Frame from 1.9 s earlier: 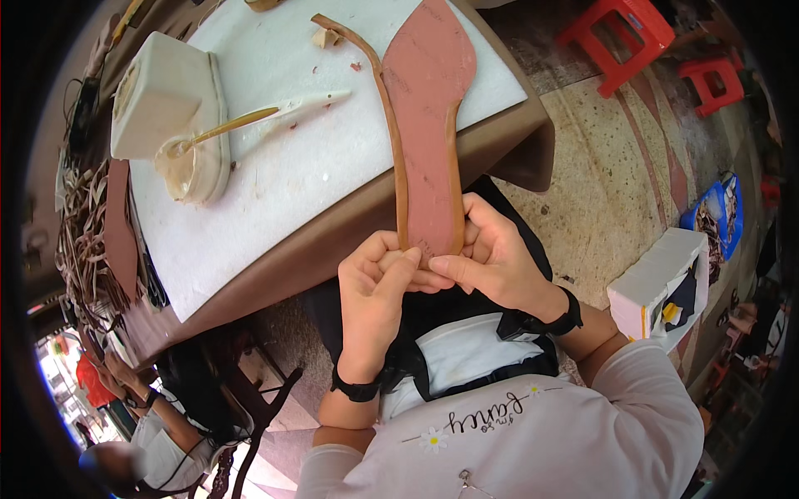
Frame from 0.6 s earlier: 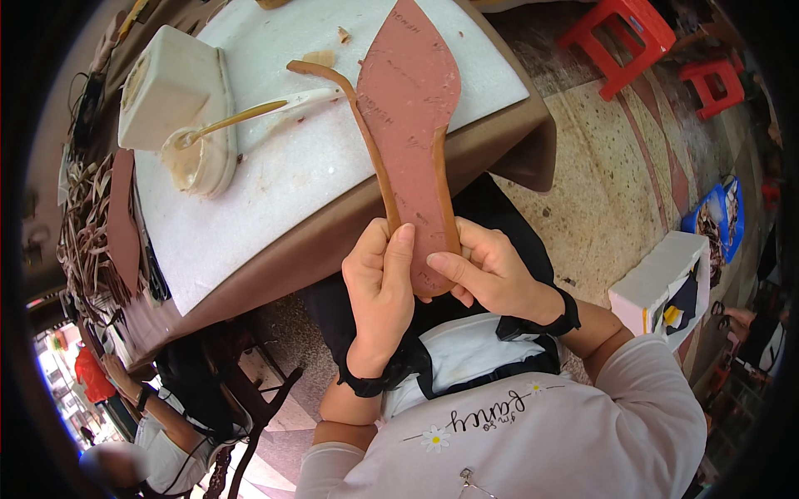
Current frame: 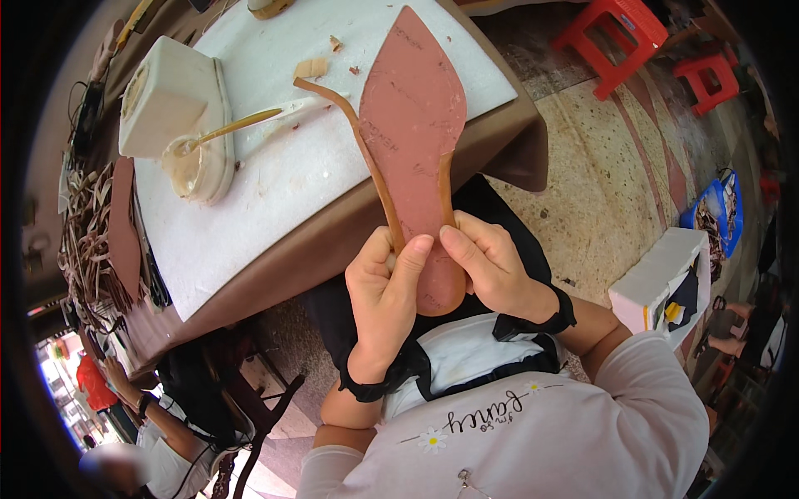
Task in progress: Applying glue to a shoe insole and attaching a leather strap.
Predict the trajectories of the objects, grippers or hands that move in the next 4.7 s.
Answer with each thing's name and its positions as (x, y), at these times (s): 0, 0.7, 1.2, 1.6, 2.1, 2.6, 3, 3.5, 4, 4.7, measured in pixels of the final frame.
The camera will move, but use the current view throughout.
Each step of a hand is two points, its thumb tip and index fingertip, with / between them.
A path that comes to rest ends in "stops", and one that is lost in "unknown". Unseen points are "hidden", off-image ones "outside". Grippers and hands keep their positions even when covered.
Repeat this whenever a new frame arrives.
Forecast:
pink insole with tan leather edge strap: (415, 156) (422, 198) (422, 202) (423, 205) (427, 206) (430, 209) (432, 214) (440, 208) (452, 178) (490, 142)
left hand: (407, 229)/(425, 247) (385, 223)/(408, 230) (385, 223)/(379, 202) (367, 217)/(386, 210) (368, 199)/(388, 204) (384, 199)/(393, 208) (361, 189)/(390, 210) (395, 198)/(415, 208) (445, 250)/(436, 269) (454, 297)/(460, 283)
right hand: (441, 234)/(433, 246) (448, 235)/(426, 233) (441, 245)/(435, 252) (443, 244)/(440, 256) (444, 247)/(427, 246) (450, 241)/(431, 248) (452, 238)/(430, 248) (459, 227)/(435, 235) (472, 210)/(452, 219) (510, 215)/(486, 207)

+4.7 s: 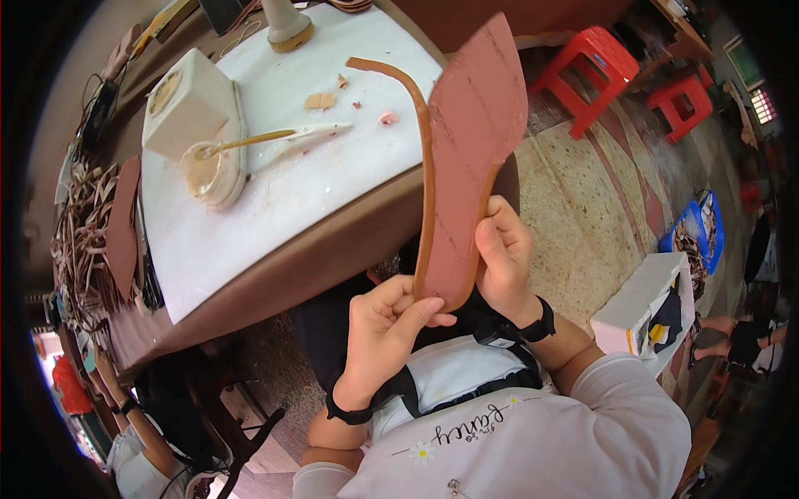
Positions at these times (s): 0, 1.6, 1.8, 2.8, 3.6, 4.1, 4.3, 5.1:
pink insole with tan leather edge strap: (464, 166) outside outside outside outside stops
left hand: (436, 300)/(442, 289) (192, 264)/(174, 261) (199, 260)/(182, 260) stops
right hand: (482, 222)/(462, 219) (517, 90)/(504, 70) (511, 20)/(490, 17) outside outside (337, 6)/(361, 5) (341, 1)/(361, 3) (336, 18)/outside

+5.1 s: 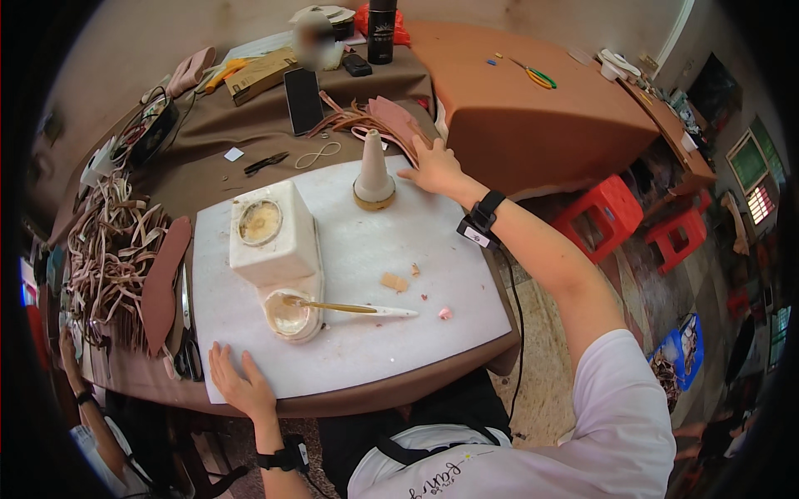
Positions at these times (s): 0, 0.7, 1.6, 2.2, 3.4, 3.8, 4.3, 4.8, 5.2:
pink insole with tan leather edge strap: (398, 124) (407, 116) (418, 130) stops
stack of strap-edged insoles: (393, 132) (402, 126) (420, 136) stops
left hand: (242, 358)/(226, 349) (241, 360)/(226, 350) (253, 347)/(233, 341) (166, 341)/(147, 334) (164, 339)/(154, 332) (171, 343)/(156, 333) (173, 343)/(155, 332) (172, 344)/(156, 334) (172, 341)/(164, 339)
right hand: (409, 170)/(417, 138) (442, 162)/(432, 125) (483, 202)/(472, 156) (492, 309)/(499, 285) (473, 315)/(481, 297) (472, 316)/(478, 301) (472, 315)/(476, 303) unknown

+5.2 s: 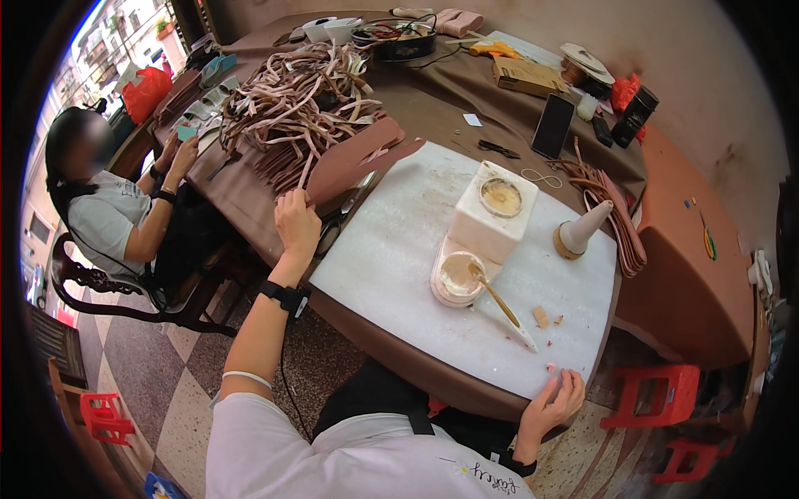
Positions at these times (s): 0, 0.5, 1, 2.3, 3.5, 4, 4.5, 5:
plain reddish-pink insole: (351, 160) (355, 160) (328, 155) (394, 276) (385, 240) (392, 228) (385, 243) (327, 256)
left hand: (309, 207)/(306, 200) (309, 202)/(302, 198) (280, 188)/(286, 184) (372, 359)/(406, 343) (402, 293)/(376, 261) (404, 285)/(381, 262) (399, 282)/(377, 262) (342, 269)/(360, 273)

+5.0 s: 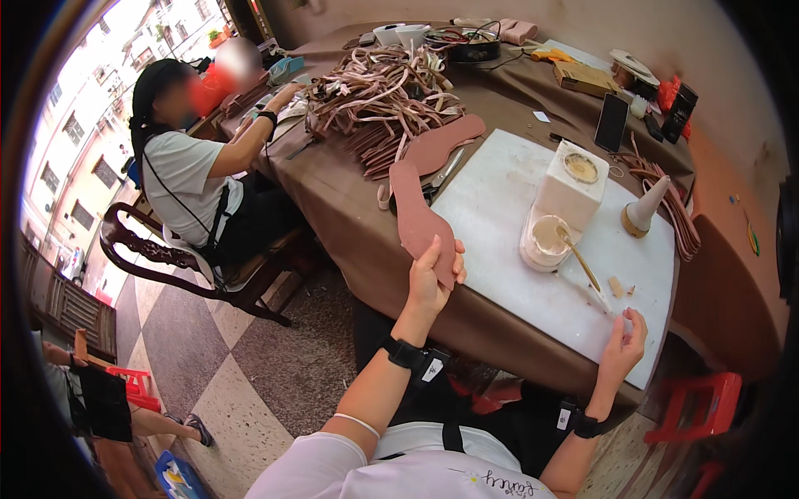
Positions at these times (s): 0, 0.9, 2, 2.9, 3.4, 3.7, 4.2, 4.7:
plain reddish-pink insole: (418, 225) (406, 224) (213, 295) (443, 255) (409, 245) (434, 263) (449, 266) (440, 268)
left hand: (434, 235)/(450, 241) (427, 227)/(447, 221) (265, 329)/(245, 305) (451, 330)/(472, 304) (425, 313)/(442, 291) (437, 306)/(458, 311) (449, 314)/(467, 323) (443, 314)/(460, 323)
right hand: (621, 322)/(630, 311) (625, 321)/(630, 313) (627, 309)/(630, 304) (622, 324)/(628, 313) (603, 312)/(610, 292) (608, 310)/(611, 293) (610, 310)/(613, 296) (611, 314)/(616, 302)

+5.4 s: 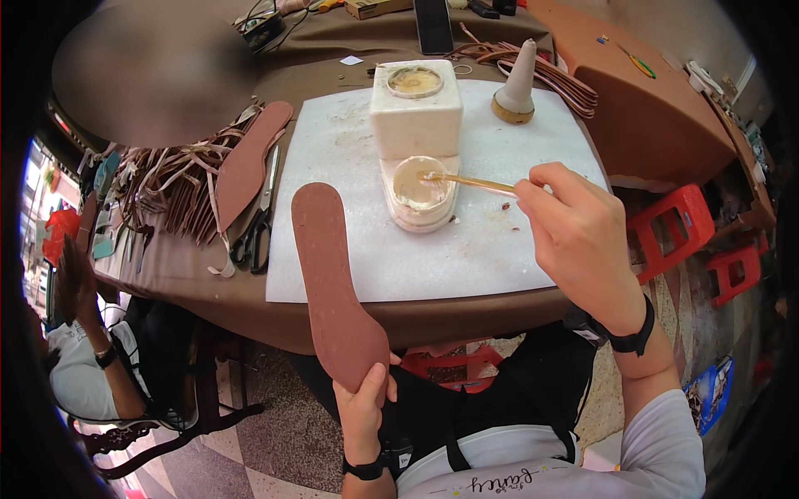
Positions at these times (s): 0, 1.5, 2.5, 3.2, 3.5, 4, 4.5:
plain reddish-pink insole: (335, 291) (316, 304) (335, 310) (334, 318) (331, 324) stops
yellow-handled glue brush: (474, 182) (440, 192) (441, 194) (448, 194) (444, 194) (442, 199) (462, 187)
left hand: (379, 363)/(380, 347) (359, 362)/(371, 357) (374, 367)/(385, 361) (376, 375)/(388, 366) (373, 375)/(390, 376) (377, 378)/(392, 376) (372, 384)/(377, 370)
right hand: (540, 209)/(531, 192) (514, 186)/(511, 182) (511, 185)/(506, 178) (515, 186)/(508, 174) (515, 183)/(507, 173) (520, 187)/(512, 181) (520, 202)/(513, 196)

